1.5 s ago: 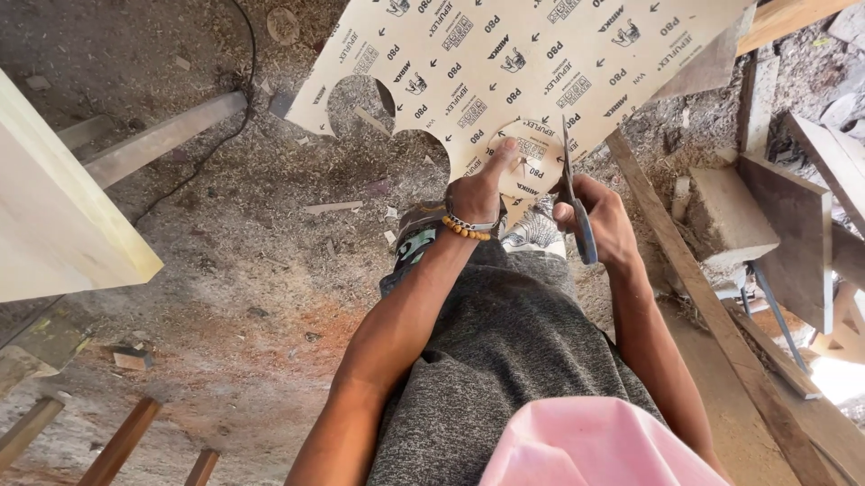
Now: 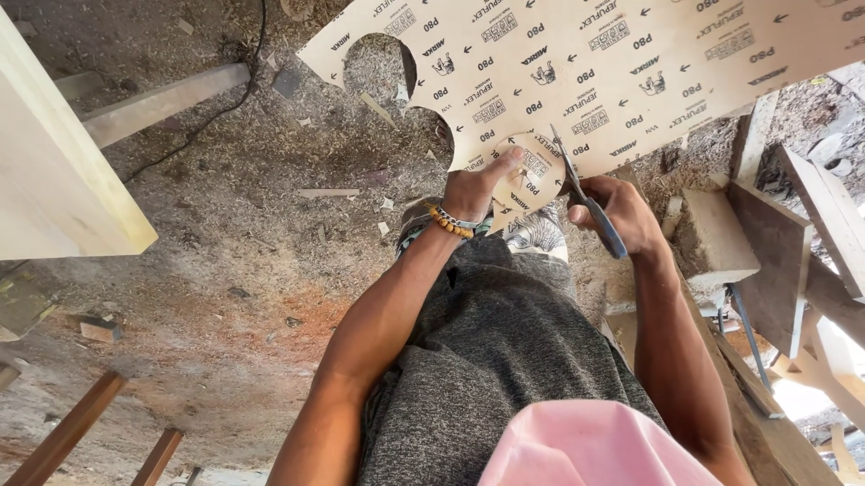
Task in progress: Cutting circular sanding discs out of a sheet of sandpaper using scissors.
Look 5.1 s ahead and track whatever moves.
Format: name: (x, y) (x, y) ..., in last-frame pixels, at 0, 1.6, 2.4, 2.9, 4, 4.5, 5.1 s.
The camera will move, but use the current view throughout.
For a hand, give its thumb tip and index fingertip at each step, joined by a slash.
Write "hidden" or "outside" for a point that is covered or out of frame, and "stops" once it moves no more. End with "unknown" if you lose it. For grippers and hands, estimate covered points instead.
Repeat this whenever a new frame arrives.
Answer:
scissors with blue-grey handles: (580, 193) (614, 258) hidden hidden (581, 81) (583, 70) (593, 71)
large P80 sandpaper sheet: (568, 74) (621, 77) (568, 10) outside outside outside outside
sanding disc with centre hole: (527, 173) (550, 196) (541, 142) (562, 100) (511, 109) (520, 102) (525, 90)
left hand: (516, 154)/(518, 160) (548, 168)/(554, 166) (552, 133)/(539, 121) (573, 82)/(559, 79) (503, 86)/(505, 79) (513, 79)/(516, 77) (514, 64)/(520, 65)
right hand: (572, 215)/(577, 205) (628, 298)/(608, 283) unknown

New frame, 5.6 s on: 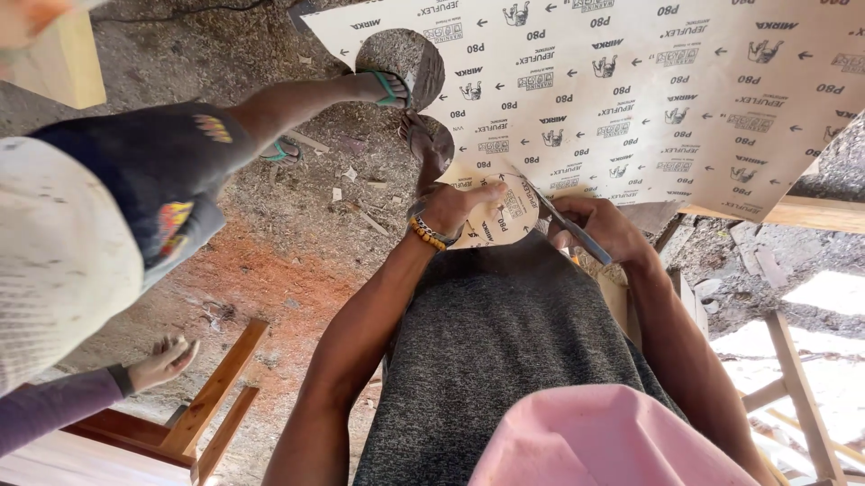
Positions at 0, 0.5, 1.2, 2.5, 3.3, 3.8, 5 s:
scissors with blue-grey handles: (557, 216) (560, 215) (554, 213) (562, 180) (527, 192) (417, 385) (584, 287)
large P80 sandpaper sheet: (622, 101) (629, 101) (623, 110) (640, 105) (621, 107) (443, 430) outside
sanding disc with centre hole: (504, 211) (507, 212) (501, 219) (498, 207) (428, 196) (168, 302) (380, 268)
left hand: (503, 187)/(506, 190) (507, 189)/(507, 196) (502, 200)/(509, 192) (506, 187)/(513, 170) (451, 238)/(437, 165) (106, 339)/(136, 232) (338, 297)/(353, 169)
right hand: (554, 246)/(545, 217) (559, 243)/(550, 218) (559, 232)/(556, 233) (535, 199)/(548, 179) (464, 211)/(492, 187) (418, 461)/(398, 323) (574, 398)/(542, 233)

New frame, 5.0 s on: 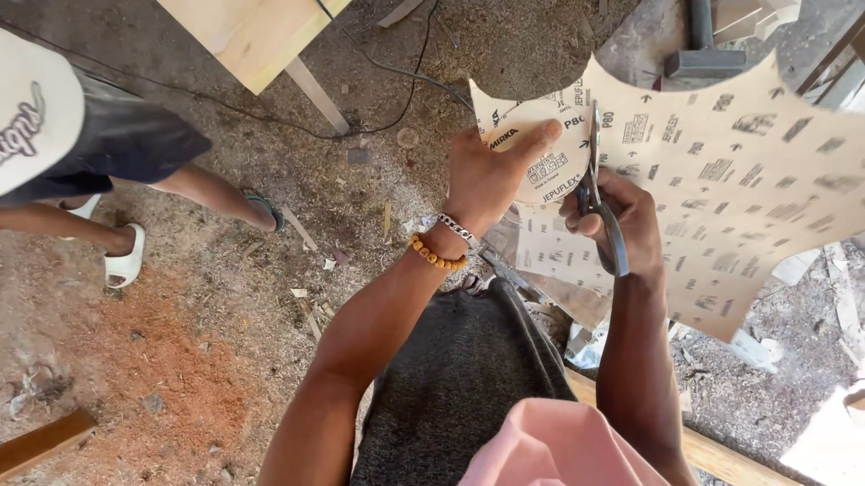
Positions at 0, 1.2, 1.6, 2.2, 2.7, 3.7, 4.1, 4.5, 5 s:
scissors with blue-grey handles: (596, 196) (609, 206) (612, 212) (617, 226) (633, 254) (694, 224) (764, 216) (707, 209) (691, 204)
large P80 sandpaper sheet: (703, 182) (703, 185) (705, 205) (706, 218) (691, 259) (645, 156) stops
sanding disc with centre hole: (541, 154) (552, 170) (554, 175) (558, 198) (573, 220) (611, 224) (656, 202) (666, 150) (660, 139)
left hand: (554, 131)/(545, 127) (570, 152)/(564, 153) (576, 162)/(568, 162) (577, 190)/(574, 182) (599, 225)/(576, 207) (622, 249)/(599, 217) (681, 190)/(670, 184) (691, 129)/(684, 118) (693, 115)/(684, 100)
right hand: (587, 230)/(574, 196) (603, 237)/(590, 200) (598, 247)/(589, 211) (606, 268)/(599, 235) (627, 305)/(614, 276) (664, 222)/(684, 208) (705, 212)/(727, 206) (702, 240)/(669, 212) (660, 232)/(665, 212)

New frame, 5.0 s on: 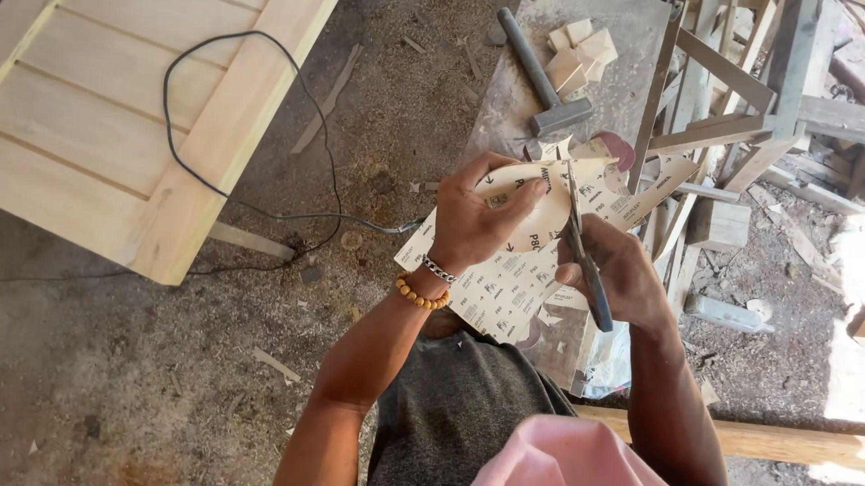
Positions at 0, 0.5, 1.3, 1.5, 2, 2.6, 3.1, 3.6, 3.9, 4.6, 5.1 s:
scissors with blue-grey handles: (578, 246) (585, 249) (595, 261) (612, 281) (659, 334) (645, 273) (564, 298) (566, 301) (549, 295) (531, 303) (545, 289)
sanding disc with centre hole: (524, 208) (526, 216) (534, 237) (560, 252) (613, 305) (599, 269) (549, 234) (548, 241) (530, 249) (467, 245) (516, 286)
left hand: (540, 183)/(529, 172) (549, 199)/(539, 188) (560, 228)/(557, 219) (580, 250)/(576, 237) (621, 316)/(619, 294) (574, 253)/(584, 253) (535, 228)/(545, 233) (528, 229)/(535, 235) (519, 233)/(523, 231) (463, 233)/(462, 230) (446, 257)/(443, 252)
right hand: (561, 280)/(564, 255) (569, 285)/(569, 258) (587, 297)/(582, 272) (602, 316)/(593, 280) (638, 341)/(639, 338) (609, 280)/(625, 273) (578, 307)/(539, 313) (584, 299)/(539, 316) (569, 291)/(526, 312) (531, 294)/(514, 309) (526, 292)/(539, 281)

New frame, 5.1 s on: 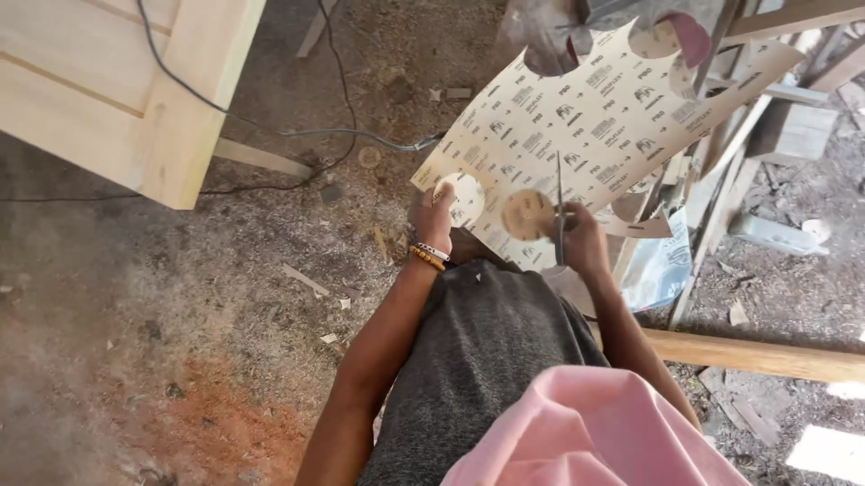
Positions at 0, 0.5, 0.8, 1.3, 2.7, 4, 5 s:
scissors with blue-grey handles: (560, 216) (523, 226) (526, 224) (531, 228) (546, 238) (543, 223) (545, 224)
sanding disc with centre hole: (527, 215) (509, 220) stops
pale P80 sandpaper disc: (459, 200) (495, 159) (503, 165) (503, 168) (486, 128) (532, 152) (529, 159)
left hand: (452, 182)/(450, 176) (475, 154)/(480, 148) (480, 152)/(485, 150) (480, 151)/(491, 158) (470, 127)/(450, 120) (508, 145)/(513, 151) (511, 150)/(507, 148)
right hand: (538, 220)/(554, 208) (522, 252)/(511, 236) (519, 252)/(513, 234) (524, 259)/(518, 243) (544, 276)/(529, 244) (528, 254)/(525, 234) (551, 256)/(526, 240)

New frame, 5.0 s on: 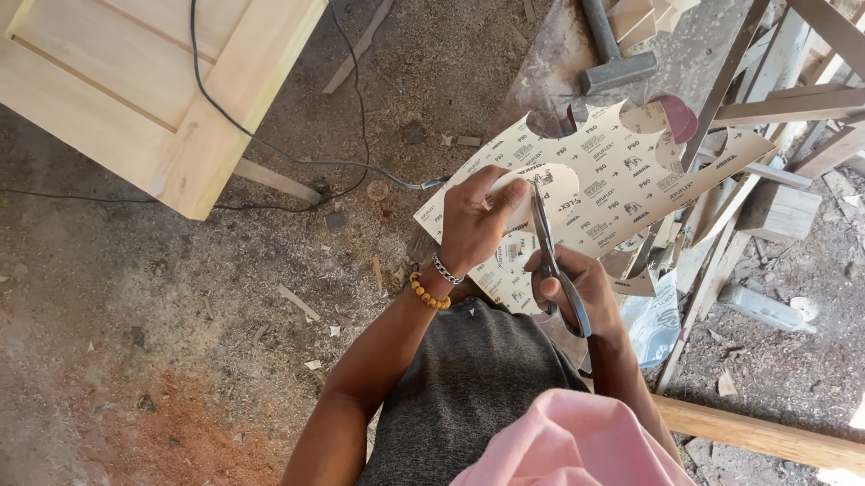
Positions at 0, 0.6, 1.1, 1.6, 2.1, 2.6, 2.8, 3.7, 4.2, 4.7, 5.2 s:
scissors with blue-grey handles: (549, 257) (547, 258) (548, 271) (547, 257) (543, 253) (544, 254) (544, 253) (541, 255) (543, 255) (556, 253) (559, 242)
pale P80 sandpaper disc: (539, 194) (537, 196) (516, 170) (532, 180) (530, 178) (531, 186) (533, 185) (530, 183) (532, 187) (530, 197) (540, 178)
left hand: (524, 184)/(520, 182) (521, 187)/(523, 171) (501, 164)/(487, 156) (513, 168)/(514, 176) (510, 170)/(518, 172) (512, 177)/(520, 183) (514, 179)/(522, 178) (511, 170)/(520, 172) (512, 176)/(518, 182) (527, 183)/(528, 168) (531, 180)/(527, 157)
right hand: (552, 285)/(529, 270) (529, 282)/(529, 268) (542, 307)/(527, 280) (534, 281)/(532, 264) (527, 277)/(529, 261) (524, 275)/(528, 261) (524, 274)/(529, 261) (522, 275)/(524, 262) (525, 272)/(525, 261) (540, 271)/(541, 257) (540, 259)/(539, 248)

